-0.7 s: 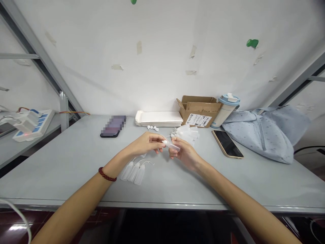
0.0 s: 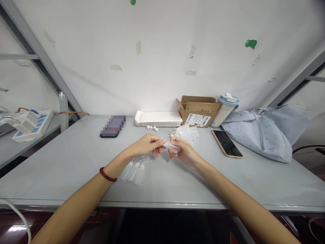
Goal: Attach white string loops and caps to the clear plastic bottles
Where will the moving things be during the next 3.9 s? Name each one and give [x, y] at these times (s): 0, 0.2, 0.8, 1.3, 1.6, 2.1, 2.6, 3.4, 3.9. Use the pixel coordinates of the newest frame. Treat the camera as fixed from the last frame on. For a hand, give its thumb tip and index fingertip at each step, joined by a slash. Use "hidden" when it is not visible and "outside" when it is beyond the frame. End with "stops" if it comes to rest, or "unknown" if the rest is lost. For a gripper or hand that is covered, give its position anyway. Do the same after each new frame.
small clear plastic bottle: [171, 146] [172, 145] [169, 140] [169, 141] [170, 142] [171, 139] [171, 142] [183, 125] [178, 131]
small white bottle cap: [164, 140] [163, 139] [163, 138] [163, 140] [165, 141] [164, 141] [164, 140] [147, 127] hidden
left hand: [168, 142]/[164, 151] [168, 141]/[162, 149] [167, 141]/[165, 145] [167, 140]/[163, 145] [168, 142]/[165, 145] [166, 135]/[163, 147] [168, 141]/[163, 148] [146, 129]/[149, 130] [147, 131]/[152, 128]
right hand: [172, 141]/[174, 144] [172, 140]/[174, 143] [174, 136]/[173, 144] [173, 137]/[174, 145] [175, 134]/[178, 149] [171, 141]/[170, 138] [172, 140]/[172, 145] [185, 128]/[182, 124] [176, 134]/[174, 124]

